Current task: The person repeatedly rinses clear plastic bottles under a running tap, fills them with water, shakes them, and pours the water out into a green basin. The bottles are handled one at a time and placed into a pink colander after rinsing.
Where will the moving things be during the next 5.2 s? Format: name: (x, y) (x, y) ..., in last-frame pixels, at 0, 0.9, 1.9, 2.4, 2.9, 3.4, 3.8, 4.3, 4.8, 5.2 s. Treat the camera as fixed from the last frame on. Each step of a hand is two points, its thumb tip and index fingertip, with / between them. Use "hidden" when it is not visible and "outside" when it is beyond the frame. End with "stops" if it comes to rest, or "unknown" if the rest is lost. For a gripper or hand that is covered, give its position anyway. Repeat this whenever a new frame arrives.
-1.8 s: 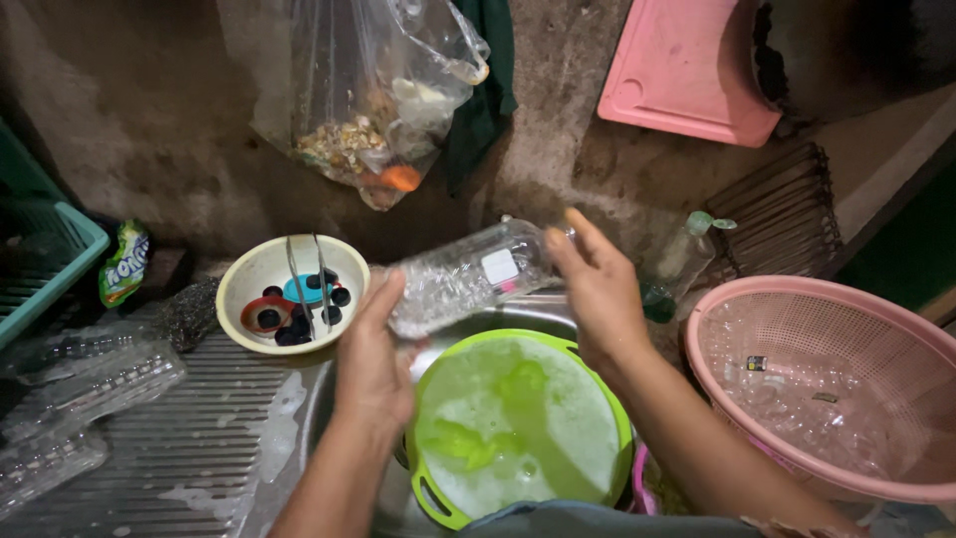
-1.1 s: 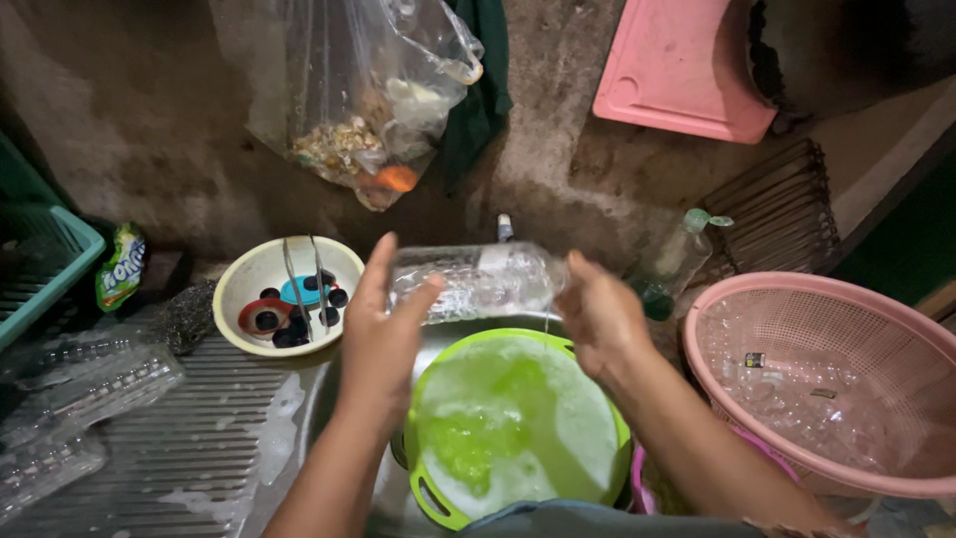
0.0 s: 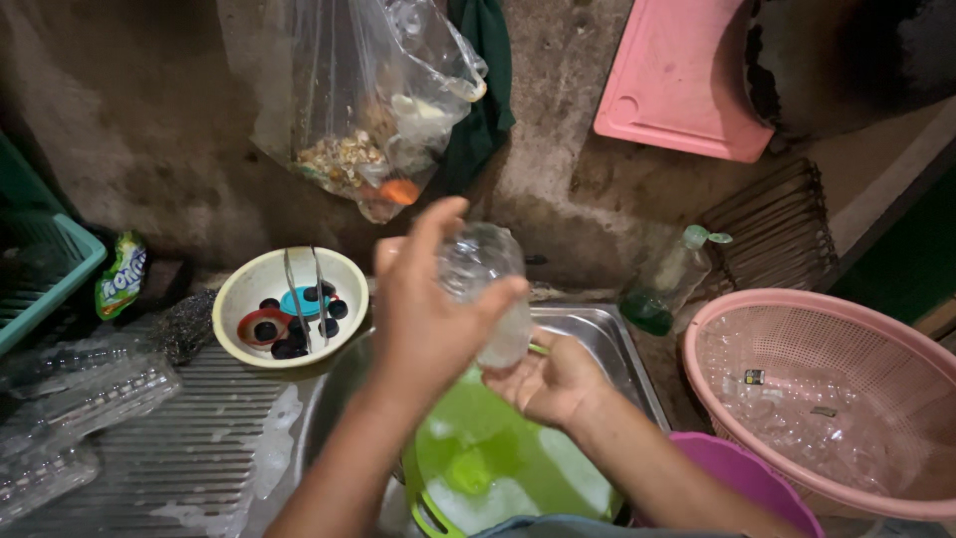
clear plastic bottle: (490, 291) (478, 311) (483, 297) (484, 300) (491, 359) (491, 357) (497, 355) (506, 345) (490, 313) (498, 343)
left hand: (514, 293)/(457, 209) (419, 333)/(439, 334) (484, 306)/(448, 241) (532, 316)/(466, 225) (500, 409)/(465, 343) (503, 370)/(490, 373) (508, 374)/(500, 375) (519, 353)/(517, 349) (508, 305)/(498, 308) (508, 348)/(512, 355)
right hand: (532, 326)/(504, 331) (510, 265)/(534, 211) (569, 274)/(554, 287) (520, 326)/(507, 335) (540, 324)/(530, 324) (532, 277)/(542, 248) (533, 269)/(541, 253) (533, 283)/(541, 266) (512, 322)/(512, 309) (510, 349)/(505, 328)

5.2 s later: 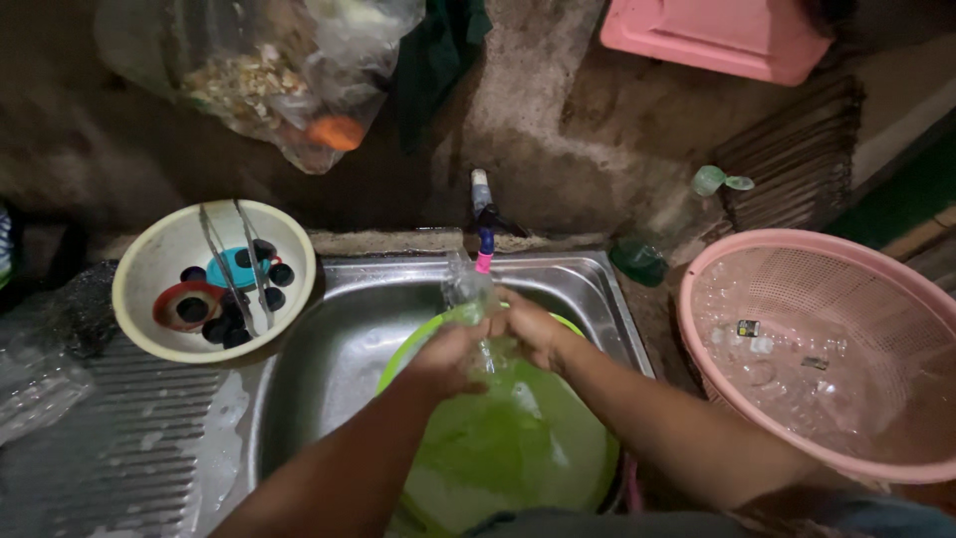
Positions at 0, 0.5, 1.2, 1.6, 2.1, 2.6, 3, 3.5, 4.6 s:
clear plastic bottle: (475, 314) (478, 338) (484, 335) (478, 338) (475, 348) (480, 319) (454, 261) (468, 267) (472, 277)
left hand: (487, 321)/(492, 324) (496, 360)/(498, 348) (497, 358)/(467, 338) (489, 363)/(458, 338) (481, 380)/(461, 344) (431, 349)/(451, 324) (446, 270)/(367, 225) (439, 243)/(382, 218) (471, 268)/(446, 192)
right hand: (489, 322)/(483, 293) (496, 370)/(498, 322) (518, 256)/(537, 232) (514, 225)/(520, 213) (519, 220)/(538, 203) (513, 204)/(516, 190) (549, 245)/(533, 247) (552, 263)/(529, 258) (516, 293)/(497, 290)

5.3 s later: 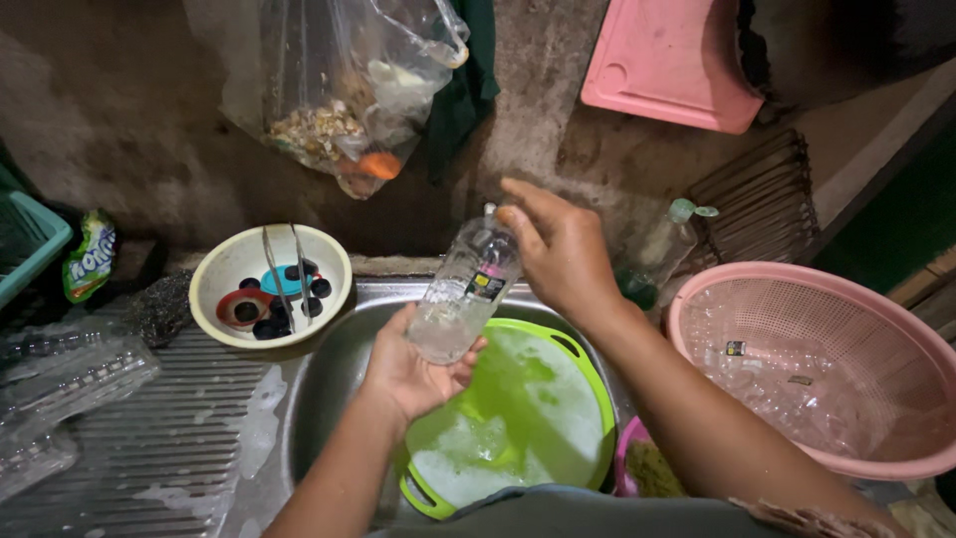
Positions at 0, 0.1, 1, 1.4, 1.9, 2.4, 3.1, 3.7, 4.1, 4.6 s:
clear plastic bottle: (466, 291) (465, 292) (479, 256) (470, 287) (465, 246) (471, 250) (468, 284) (476, 262) (471, 265) (464, 282)
left hand: (413, 301)/(473, 314) (411, 304)/(463, 310) (452, 232)/(420, 184) (422, 302)/(465, 300) (402, 229)/(387, 221) (460, 214)/(421, 167) (419, 298)/(441, 299) (475, 248)/(450, 188) (397, 225)/(402, 232) (408, 291)/(442, 291)
right hand: (509, 214)/(512, 184) (512, 216)/(513, 186) (551, 255)/(534, 249) (498, 210)/(497, 180) (552, 225)/(542, 221) (536, 271)/(523, 263) (515, 209)/(518, 181) (511, 293)/(488, 283) (551, 229)/(540, 226) (517, 208)/(515, 184)

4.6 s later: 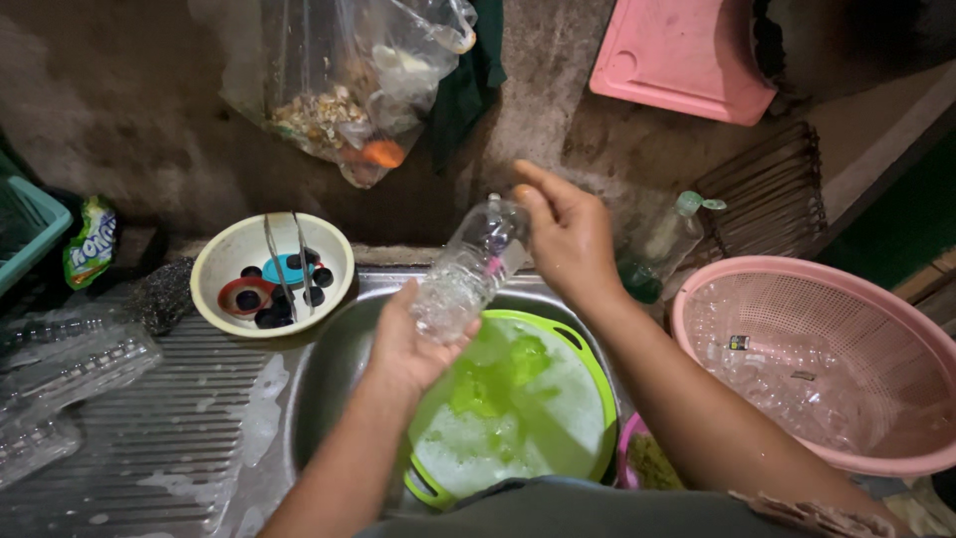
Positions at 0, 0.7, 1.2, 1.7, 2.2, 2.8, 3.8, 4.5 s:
clear plastic bottle: (471, 272) (484, 243) (472, 263) (487, 251) (501, 252) (531, 248) (529, 252) (528, 266)
left hand: (414, 281)/(448, 281) (486, 229)/(460, 172) (424, 274)/(457, 279) (449, 275)/(485, 276) (442, 300)/(457, 306) (432, 286)/(445, 298) (454, 286)/(470, 292) (482, 311)/(495, 316)
right hand: (525, 197)/(524, 173) (526, 268)/(504, 260) (495, 196)/(521, 143) (492, 284)/(501, 244) (521, 299)/(515, 211) (567, 283)/(525, 206) (536, 263)/(549, 170) (528, 254)/(545, 180)

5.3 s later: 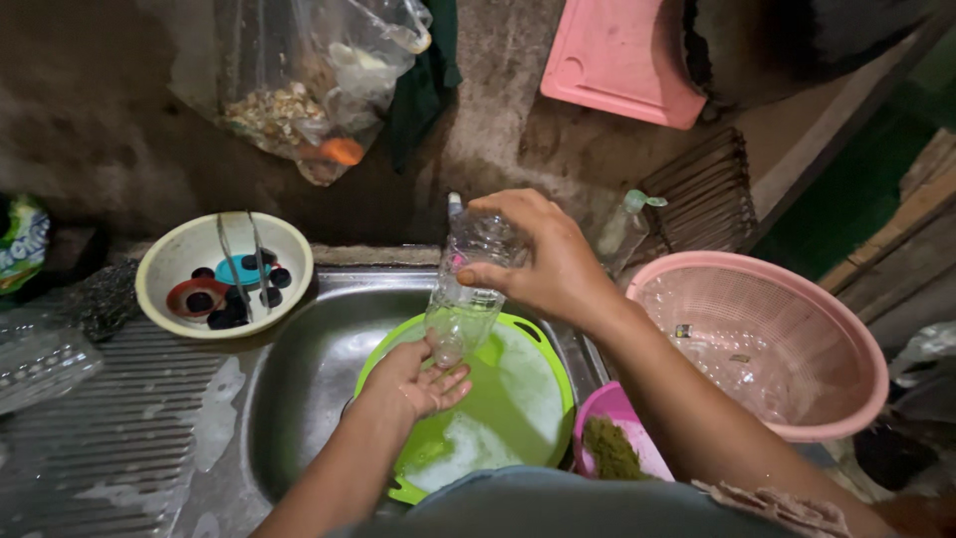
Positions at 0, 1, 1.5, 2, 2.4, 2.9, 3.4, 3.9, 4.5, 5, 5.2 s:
clear plastic bottle: (471, 287) (534, 294) (779, 297) (864, 347) (822, 362) (754, 357) (706, 345) (706, 345) (706, 345) hidden hidden
left hand: (435, 345)/(445, 339) (467, 304)/(480, 315) (773, 284)/(747, 266) (899, 313)/(878, 319) (854, 330)/(844, 334) (806, 333)/(776, 345) (739, 327)/(707, 307) (583, 312)/(543, 278) (255, 386)/(190, 369) (130, 394)/(61, 379) (122, 389)/(54, 377)
right hand: (464, 278)/(476, 207) (547, 307)/(578, 238) (794, 307)/(863, 250) (891, 358)/(953, 306) (855, 369)/(899, 319) (793, 389)/(806, 348) (749, 351)/(745, 311) (587, 323)/(588, 270) (270, 389)/(254, 328) (153, 395)/(139, 331) (150, 388)/(124, 329)

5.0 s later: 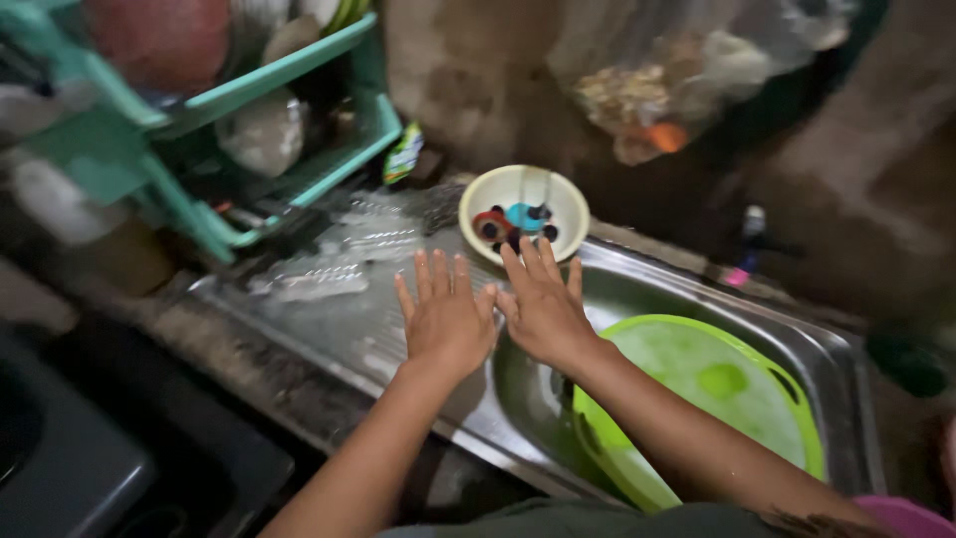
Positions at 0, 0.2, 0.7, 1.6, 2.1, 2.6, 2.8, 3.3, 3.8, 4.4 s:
clear plastic bottle: (311, 281) (311, 281) (311, 281) (311, 281) (311, 281) (274, 200) (284, 205) (292, 196) (304, 207) (380, 273)
clear plastic bottle: (370, 241) (370, 241) (370, 241) (370, 241) (370, 241) (370, 241) (370, 241) (370, 241) (310, 157) (444, 270)
clear plastic bottle: (376, 209) (376, 209) (376, 209) (376, 209) (376, 209) (376, 209) (376, 209) (282, 113) (307, 138) (433, 224)
left hand: (488, 289)/(456, 257) (486, 283)/(454, 253) (513, 288)/(476, 260) (494, 265)/(460, 235) (427, 246)/(404, 226) (390, 248)/(378, 236) (386, 265)/(375, 238) (387, 282)/(380, 229) (387, 282)/(403, 243) (447, 343)/(478, 303)
right hand: (497, 297)/(508, 248) (496, 291)/(501, 242) (514, 289)/(514, 244) (498, 269)/(500, 222) (436, 251)/(444, 216) (391, 249)/(406, 223) (399, 241)/(413, 210) (387, 221)/(412, 182) (407, 246)/(429, 202) (482, 308)/(505, 267)

